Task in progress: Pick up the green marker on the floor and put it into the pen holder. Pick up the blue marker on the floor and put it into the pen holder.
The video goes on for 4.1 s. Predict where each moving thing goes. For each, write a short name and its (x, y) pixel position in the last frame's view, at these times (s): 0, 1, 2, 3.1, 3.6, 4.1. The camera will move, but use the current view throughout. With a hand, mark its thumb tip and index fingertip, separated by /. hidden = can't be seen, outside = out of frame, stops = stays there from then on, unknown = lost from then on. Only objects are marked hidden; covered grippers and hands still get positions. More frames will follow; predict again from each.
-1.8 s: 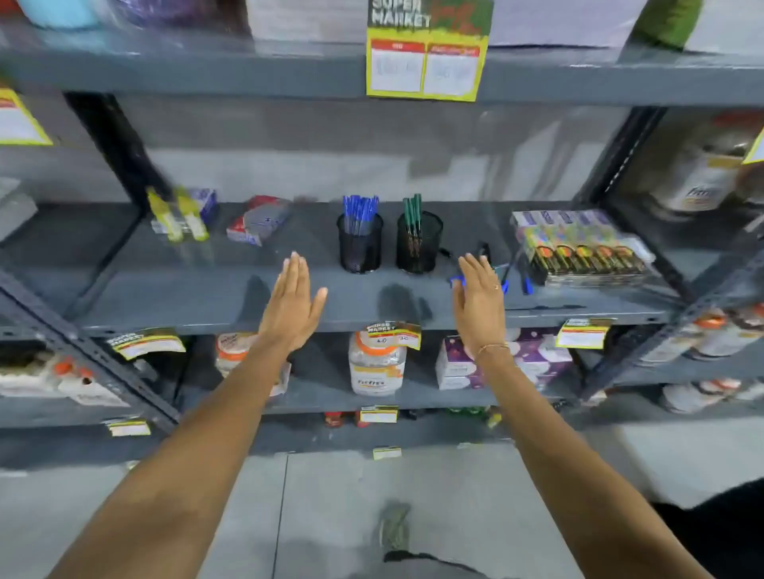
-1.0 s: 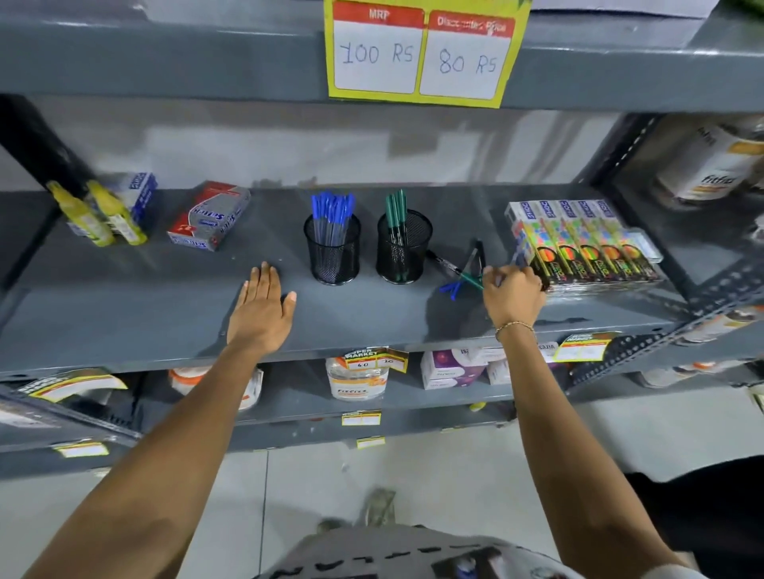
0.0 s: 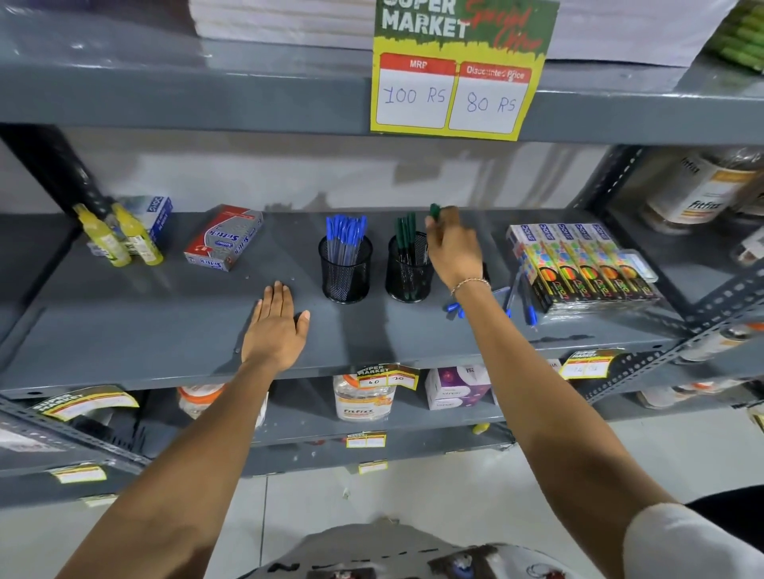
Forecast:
green marker: (488, 284) (489, 282) (415, 239) hidden hidden hidden
blue marker: (461, 312) (461, 312) hidden (479, 252) (367, 229) hidden
right hand: (432, 218)/(440, 226) (492, 302)/(509, 305) (418, 235)/(432, 219) (494, 240)/(499, 251) (389, 211)/(384, 220) (458, 257)/(447, 255)

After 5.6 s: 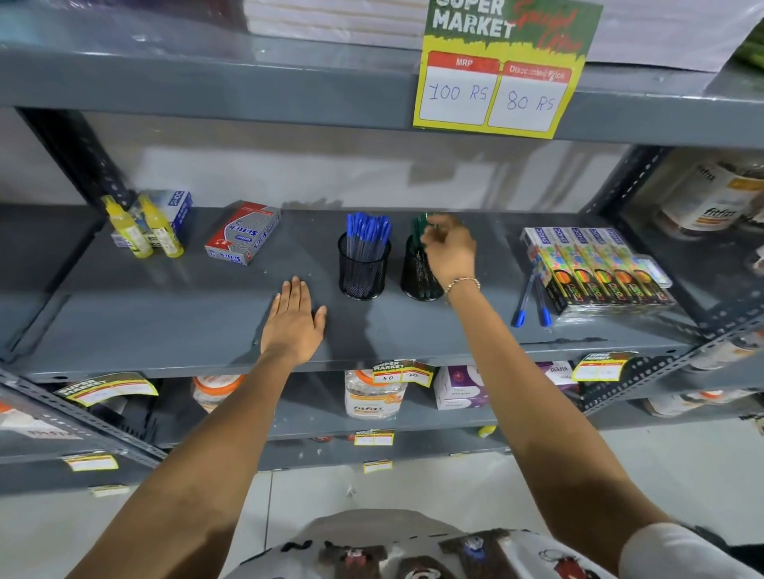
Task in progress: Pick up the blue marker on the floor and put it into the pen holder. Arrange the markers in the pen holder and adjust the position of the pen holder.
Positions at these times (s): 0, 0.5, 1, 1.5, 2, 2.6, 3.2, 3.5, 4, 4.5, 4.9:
blue marker: (525, 298) (526, 298) (524, 250) (394, 224) hidden hidden hidden hidden hidden hidden hidden
blue marker: (541, 303) (541, 303) (541, 303) (541, 303) (541, 303) (538, 295) (433, 210) (380, 225) hidden hidden hidden
left hand: (319, 306)/(297, 282) (319, 306)/(298, 282) (319, 306)/(298, 282) (318, 306)/(297, 281) (319, 306)/(298, 281) (319, 306)/(298, 282) (318, 306)/(297, 282) (320, 305)/(297, 280) (321, 305)/(299, 279) (318, 246)/(303, 231) (344, 227)/(349, 214)
right hand: (435, 237)/(427, 225) (520, 306)/(528, 320) (535, 246)/(535, 258) (394, 210)/(401, 217) (453, 222)/(457, 230) (535, 317)/(551, 323) (453, 177)/(450, 184) (383, 206)/(389, 217) (405, 216)/(406, 211) (386, 227)/(396, 239) (377, 231)/(383, 233)

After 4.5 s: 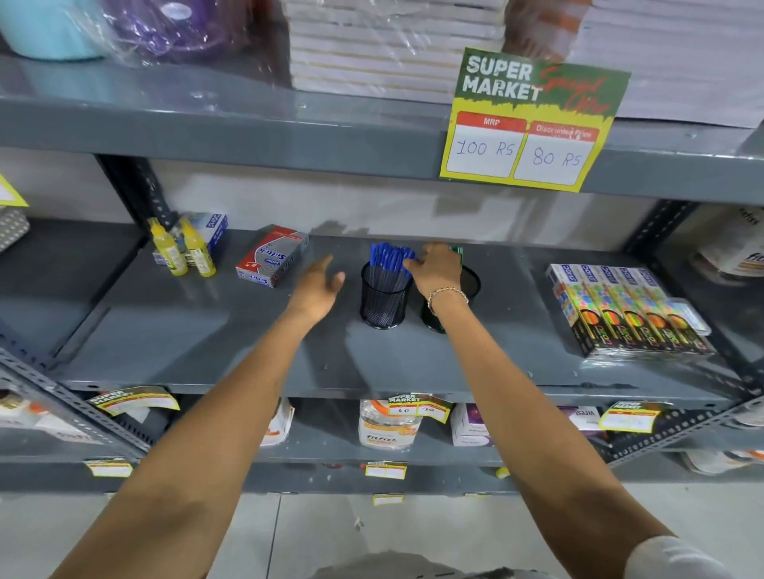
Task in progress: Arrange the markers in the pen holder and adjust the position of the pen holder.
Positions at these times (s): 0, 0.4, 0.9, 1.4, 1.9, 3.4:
black mesh holder with blue markers: (384, 296) (384, 296) (384, 296) (385, 292) (384, 294) (384, 343)
black mesh holder with green markers: (461, 293) (461, 293) (461, 293) (461, 293) (461, 293) (487, 371)
left hand: (343, 274)/(330, 259) (369, 257)/(375, 244) (376, 263)/(366, 232) (400, 318)/(381, 280) (395, 321)/(377, 287) (400, 374)/(370, 335)
right hand: (409, 260)/(419, 272) (401, 263)/(406, 265) (405, 259)/(414, 232) (443, 266)/(454, 270) (460, 295)/(481, 280) (445, 375)/(471, 341)

